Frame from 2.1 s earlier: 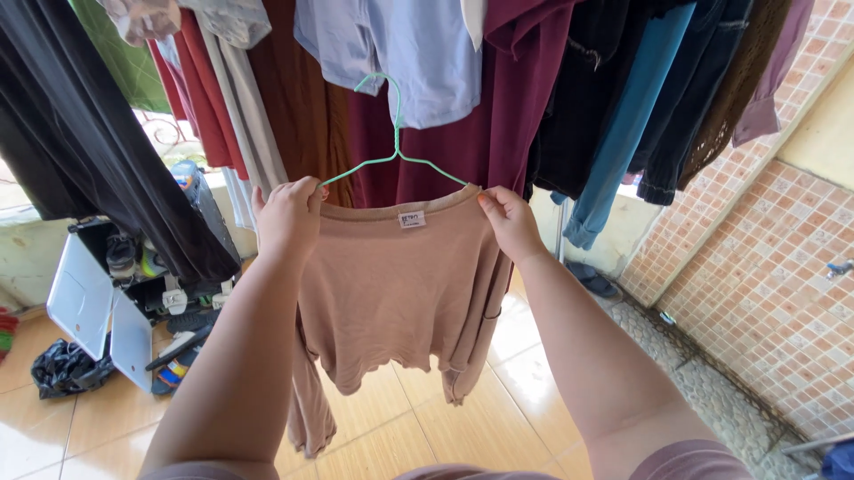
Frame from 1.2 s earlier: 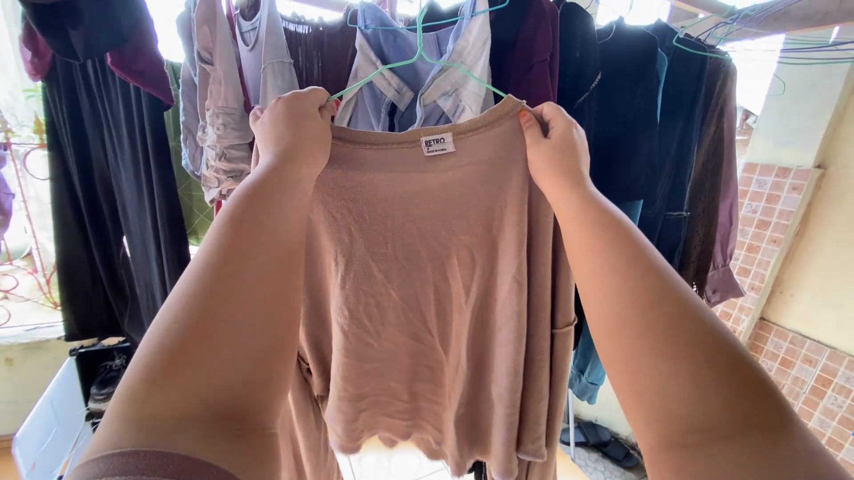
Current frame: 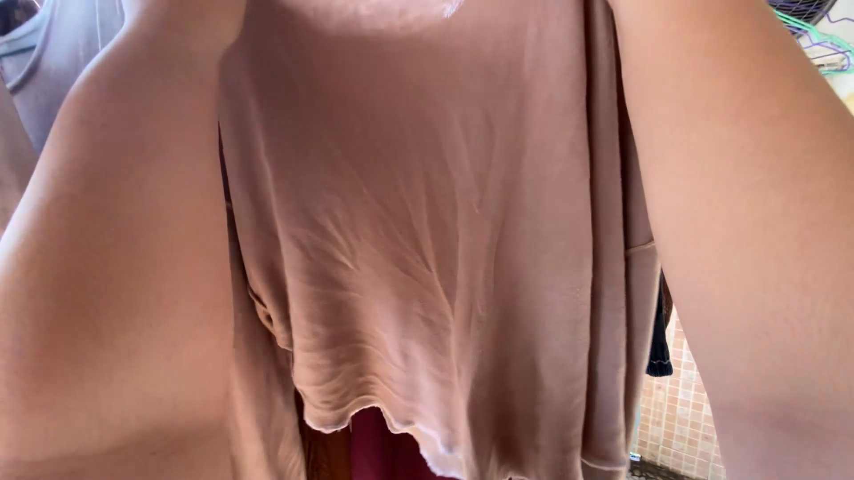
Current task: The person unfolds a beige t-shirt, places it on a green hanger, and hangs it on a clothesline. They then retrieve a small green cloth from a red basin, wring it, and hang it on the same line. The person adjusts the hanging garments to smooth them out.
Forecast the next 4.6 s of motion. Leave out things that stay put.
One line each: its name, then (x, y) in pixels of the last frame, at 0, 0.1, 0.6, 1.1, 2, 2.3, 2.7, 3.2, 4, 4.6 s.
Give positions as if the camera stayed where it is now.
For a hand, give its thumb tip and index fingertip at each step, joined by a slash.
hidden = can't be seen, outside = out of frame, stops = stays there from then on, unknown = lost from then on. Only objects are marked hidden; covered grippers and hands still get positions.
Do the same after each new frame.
beige long-sleeved shirt: (427, 220) (425, 221) (389, 230) (335, 224) (345, 233) (347, 232) (344, 254) (339, 261) (334, 252) (348, 263)
left hand: (277, 77)/(259, 70) (274, 80)/(254, 71) (272, 110)/(249, 92) (293, 156)/(258, 113) (323, 278)/(295, 238) (323, 287)/(297, 246) (320, 324)/(292, 282) (309, 353)/(262, 318) (318, 340)/(331, 343) (387, 411)/(382, 386)
right hand: (507, 68)/(518, 90) (511, 82)/(524, 103) (413, 88)/(439, 107) (346, 145)/(359, 105) (386, 273)/(392, 230) (390, 279)/(395, 236) (385, 322)/(388, 276) (400, 360)/(400, 310) (394, 340)/(418, 343) (420, 408)/(474, 367)

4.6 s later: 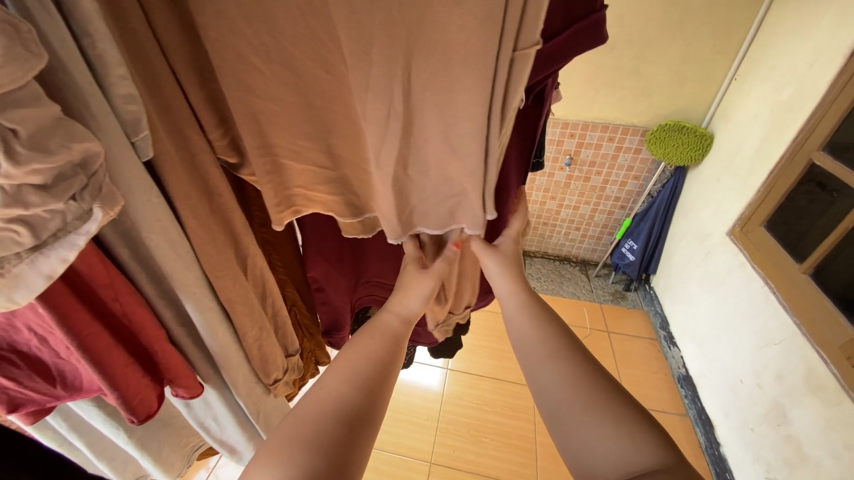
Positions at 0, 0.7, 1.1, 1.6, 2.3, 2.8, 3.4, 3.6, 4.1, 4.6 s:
beige long-sleeved shirt: (367, 80) (377, 108) (376, 113) (379, 118) (367, 115) (377, 111) (368, 104) (369, 105) (374, 103) (392, 134)
left hand: (457, 242)/(429, 221) (439, 239)/(441, 235) (479, 246)/(484, 237) (431, 237)/(445, 241) (434, 238)/(445, 234) (402, 225)/(370, 226) (333, 195)/(331, 193) (304, 208)/(314, 205) (303, 209)/(312, 201) (384, 265)/(372, 246)
right hand: (470, 235)/(525, 191) (503, 227)/(512, 229) (504, 233)/(496, 236) (551, 225)/(545, 240) (570, 230)/(563, 258) (508, 229)/(510, 225) (413, 190)/(429, 189) (438, 183)/(453, 185) (452, 186)/(468, 189) (410, 264)/(413, 252)

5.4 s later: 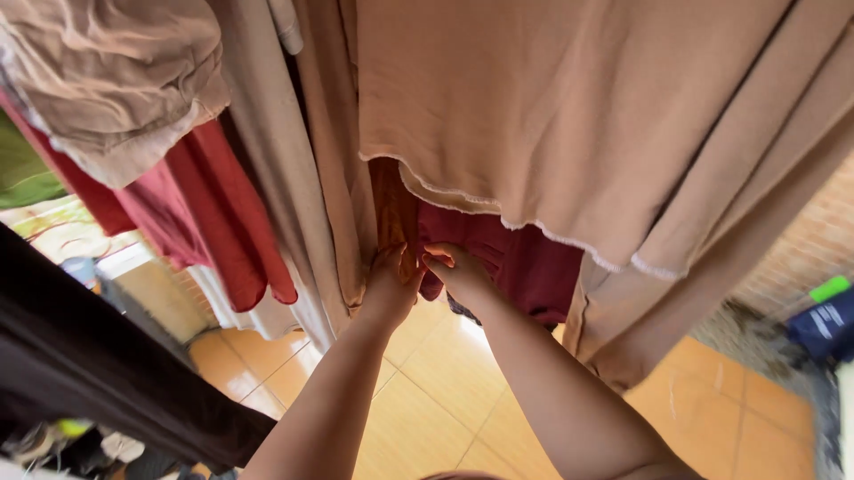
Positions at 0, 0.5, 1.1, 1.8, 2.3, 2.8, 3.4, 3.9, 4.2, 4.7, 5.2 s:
left hand: (424, 269)/(406, 243) (373, 322)/(341, 307) outside unknown
right hand: (423, 259)/(425, 245) (377, 289)/(368, 279) outside unknown

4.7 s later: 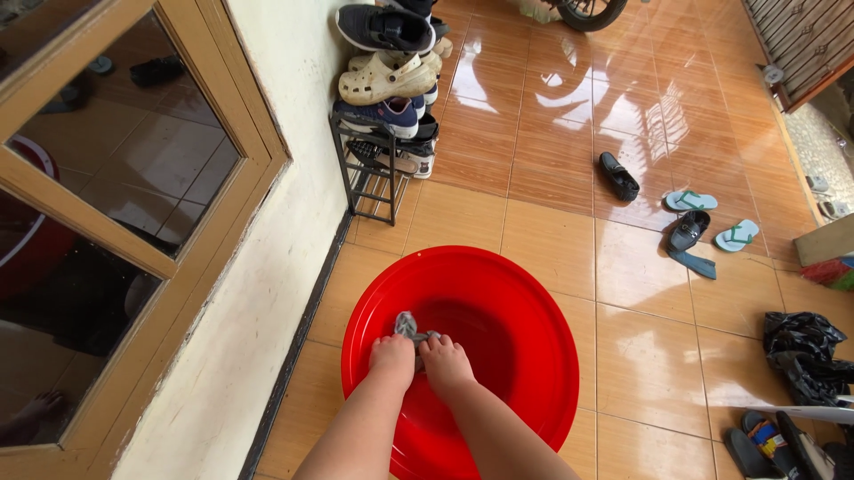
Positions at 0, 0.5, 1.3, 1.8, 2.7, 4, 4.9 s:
small gray-green cloth: (414, 337) (437, 388) (482, 313) (501, 313) (484, 356) (499, 318) (612, 389)
left hand: (402, 361)/(403, 352) (417, 391)/(410, 375) (452, 305)/(444, 288) (426, 245)/(432, 255) (472, 248)/(481, 247) (400, 200)/(407, 227) (613, 354)/(601, 318)
right hand: (433, 371)/(424, 349) (453, 394)/(455, 379) (513, 302)/(524, 271) (604, 247)/(568, 256) (516, 278)/(514, 264) (592, 254)/(591, 260) (640, 265)/(621, 284)

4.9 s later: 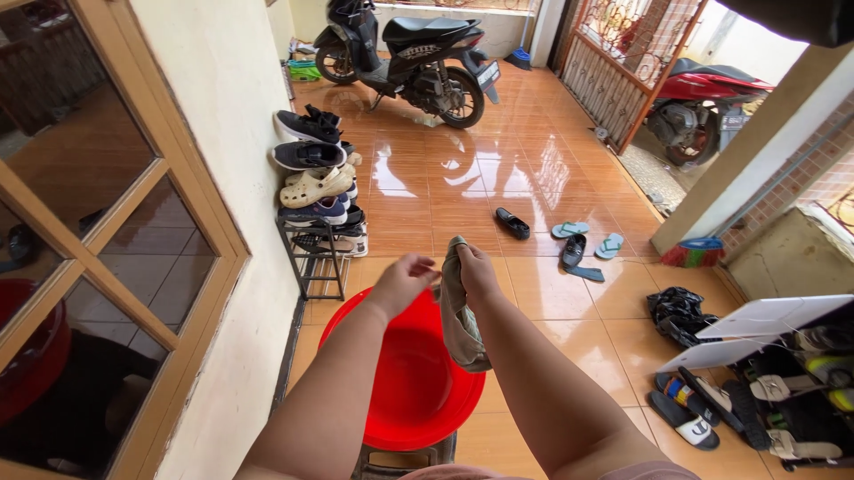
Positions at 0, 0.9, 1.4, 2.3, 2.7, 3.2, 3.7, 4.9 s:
small gray-green cloth: (460, 309) (563, 376) outside outside outside outside outside outside
left hand: (438, 277)/(435, 266) (578, 351)/(575, 349) (768, 477)/(748, 479) outside outside outside outside unknown
right hand: (458, 242)/(453, 254) (618, 327)/(606, 329) outside outside outside outside outside unknown

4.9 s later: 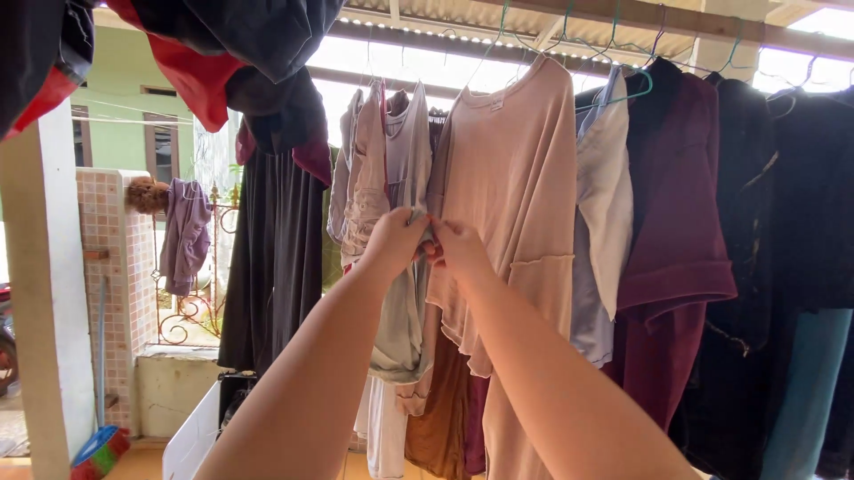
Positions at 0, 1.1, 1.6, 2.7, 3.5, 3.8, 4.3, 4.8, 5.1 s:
beige long-sleeved shirt: (504, 227) (497, 224) (502, 219) (496, 256) (474, 365) (467, 373) (459, 388) (438, 425) (434, 440)
green wire hanger: (499, 40) (495, 35) (497, 34) (499, 50) (465, 199) (457, 211) (450, 237) (428, 277) (427, 296)
small gray-green cloth: (402, 307) (396, 195) (385, 188) (421, 191) (449, 194) (441, 203) (429, 238) (406, 291) (400, 316)
left hand: (430, 220)/(427, 237) (376, 120)/(384, 122) (392, 117)/(399, 119) (417, 117)/(422, 117) (454, 147)/(459, 138) (462, 150)/(457, 149) (447, 182)/(436, 183) (435, 240)/(410, 223) (427, 262)/(417, 250)
right hand: (432, 217)/(428, 232) (534, 49)/(559, 65) (544, 35)/(551, 58) (562, 84)/(560, 95) (515, 256)/(515, 256) (507, 269)/(506, 268) (499, 294)/(501, 288) (485, 335)/(488, 332) (486, 355)/(488, 355)

